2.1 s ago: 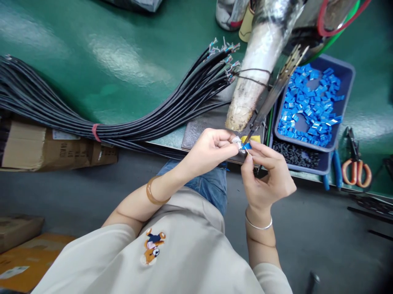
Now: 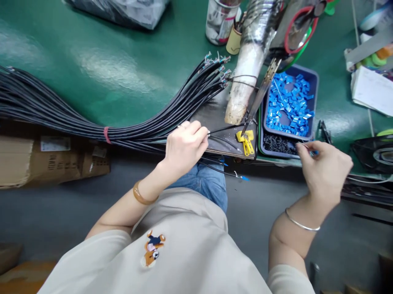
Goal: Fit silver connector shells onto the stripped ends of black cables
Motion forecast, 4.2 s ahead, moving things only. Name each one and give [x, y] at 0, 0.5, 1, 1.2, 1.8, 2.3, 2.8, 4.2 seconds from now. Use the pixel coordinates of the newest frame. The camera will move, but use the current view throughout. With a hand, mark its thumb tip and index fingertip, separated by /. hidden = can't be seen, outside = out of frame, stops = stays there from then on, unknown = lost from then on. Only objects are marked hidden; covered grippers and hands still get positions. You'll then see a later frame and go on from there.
black cable: [212, 135] [217, 143] [227, 176] [226, 148] [228, 151] [226, 156] stops
thin silver solder wire: [282, 104] [279, 103] [292, 137] [260, 146] [238, 139] [239, 139] [237, 137] [232, 134]
left hand: [205, 135]/[204, 139] [208, 145]/[210, 146] [241, 188]/[240, 189] [241, 150]/[234, 153] [244, 155]/[233, 162] [246, 165]/[235, 163] [241, 161]/[231, 167] [240, 164]/[237, 156]
right hand: [293, 142]/[300, 148] [278, 141]/[287, 144] [312, 148]/[322, 140] [272, 156]/[276, 152] [242, 154]/[242, 152] [241, 157]/[242, 158] [241, 157]/[241, 158] [239, 157]/[238, 161]

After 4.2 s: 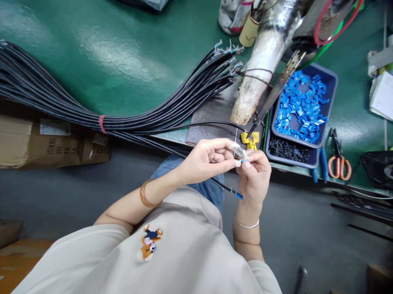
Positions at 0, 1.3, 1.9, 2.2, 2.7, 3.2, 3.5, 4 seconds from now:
thin silver solder wire: [236, 135] [250, 146] [247, 138] [247, 138] [247, 139] [249, 140] [253, 158] [254, 146]
left hand: [242, 169]/[240, 159] [244, 154]/[239, 157] [242, 155]/[241, 157] [240, 156]/[241, 158] [238, 160]/[243, 160] [238, 163]/[237, 158] [239, 154]/[238, 157] [240, 156]/[238, 159]
right hand: [241, 160]/[240, 164] [254, 157]/[255, 157] [250, 153]/[250, 155] [249, 154]/[249, 156] [249, 154]/[248, 157] [250, 156]/[251, 160] [260, 155]/[261, 156] [258, 155]/[259, 154]

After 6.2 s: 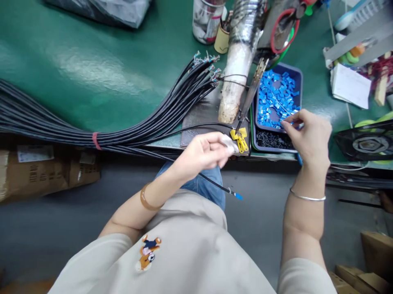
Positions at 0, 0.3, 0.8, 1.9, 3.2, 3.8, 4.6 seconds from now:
black cable: [223, 148] [211, 152] [219, 144] [222, 142] [223, 136] [223, 135] [222, 139]
thin silver solder wire: [279, 105] [274, 112] [288, 97] [243, 139] [241, 141] stops
small blue connector: hidden [274, 122] hidden [241, 144] [239, 133] [238, 131] [239, 137]
left hand: [237, 152]/[233, 154] [222, 143]/[218, 147] [235, 145]/[229, 148] [235, 143]/[230, 147] [235, 137]/[233, 142] [233, 137]/[232, 140] [233, 140]/[233, 145]
right hand: [282, 123]/[287, 125] [276, 122]/[280, 125] [299, 117]/[302, 115] [245, 151]/[248, 151] [240, 145]/[243, 147] stops

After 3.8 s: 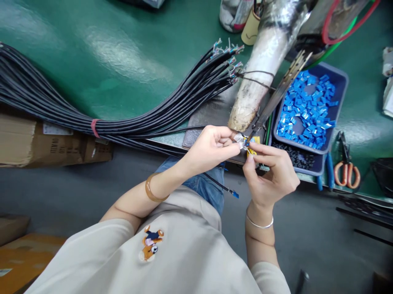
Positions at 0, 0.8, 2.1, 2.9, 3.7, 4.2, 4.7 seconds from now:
black cable: [229, 142] [228, 147] [227, 149] [226, 161] [229, 145] [229, 148] [208, 207]
thin silver solder wire: [249, 152] [247, 151] [251, 149] [261, 154] [247, 152] [248, 155] [271, 161]
small blue connector: [248, 141] [248, 149] [248, 150] [250, 161] [249, 146] [248, 148] [212, 215]
left hand: [241, 147]/[239, 150] [240, 150]/[239, 156] [240, 152]/[236, 158] [237, 164]/[242, 165] [245, 148]/[238, 152] [244, 150]/[238, 156] [205, 205]/[198, 217]
right hand: [248, 156]/[250, 160] [247, 157]/[250, 162] [251, 159]/[252, 163] [269, 163]/[273, 163] [247, 158]/[250, 159] [246, 162]/[249, 163] [303, 189]/[310, 191]

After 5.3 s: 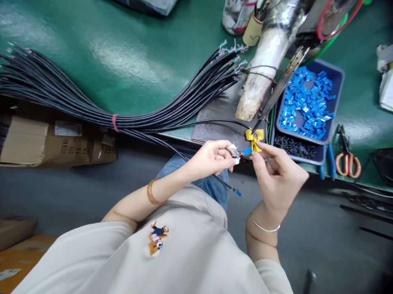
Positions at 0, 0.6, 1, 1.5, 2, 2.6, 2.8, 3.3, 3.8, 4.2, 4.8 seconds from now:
black cable: [227, 155] [229, 152] [228, 154] [228, 149] [231, 143] [230, 140] [231, 139] [231, 142] [229, 150] stops
thin silver solder wire: hidden hidden hidden [267, 140] [254, 146] [255, 142] [255, 141] [253, 143] hidden hidden hidden
small blue connector: [247, 152] [257, 147] [256, 146] [256, 147] [256, 141] [256, 136] [257, 136] [254, 139] [255, 142] stops
left hand: [239, 162]/[234, 160] [246, 156]/[242, 154] [243, 153]/[245, 153] [248, 150]/[248, 149] [252, 145]/[245, 147] [249, 138]/[245, 142] [249, 138]/[246, 141] [246, 141]/[245, 144] [245, 152]/[241, 152] [244, 151]/[243, 152] [248, 148]/[244, 149]
right hand: [254, 155]/[258, 145] [248, 155]/[250, 151] [250, 152]/[249, 154] [276, 151]/[281, 144] [256, 151]/[257, 151] [254, 149]/[258, 149] [254, 148]/[258, 147] [252, 150]/[256, 149] [252, 151]/[253, 143] [251, 148]/[250, 150] [248, 149]/[249, 151]

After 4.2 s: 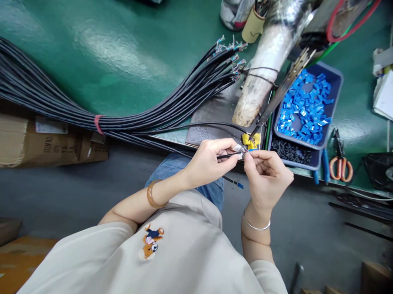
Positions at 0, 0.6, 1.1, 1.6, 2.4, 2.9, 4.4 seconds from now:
black cable: [225, 156] [227, 153] [228, 147] [228, 145] [228, 145] [228, 145] [224, 148]
thin silver solder wire: hidden hidden [259, 154] [252, 147] stops
small blue connector: [253, 151] [253, 149] [253, 146] [252, 140] [252, 141] [253, 140] [251, 142]
left hand: [240, 158]/[239, 159] [244, 156]/[241, 156] [248, 148]/[241, 153] [245, 142]/[244, 146] [247, 143]/[244, 147] [245, 142]/[243, 146] [243, 146]/[240, 147]
right hand: [247, 155]/[247, 156] [245, 155]/[245, 157] [258, 158]/[264, 158] [252, 153]/[256, 155] [251, 153]/[253, 154] [252, 153]/[255, 154] [249, 158]/[254, 158]

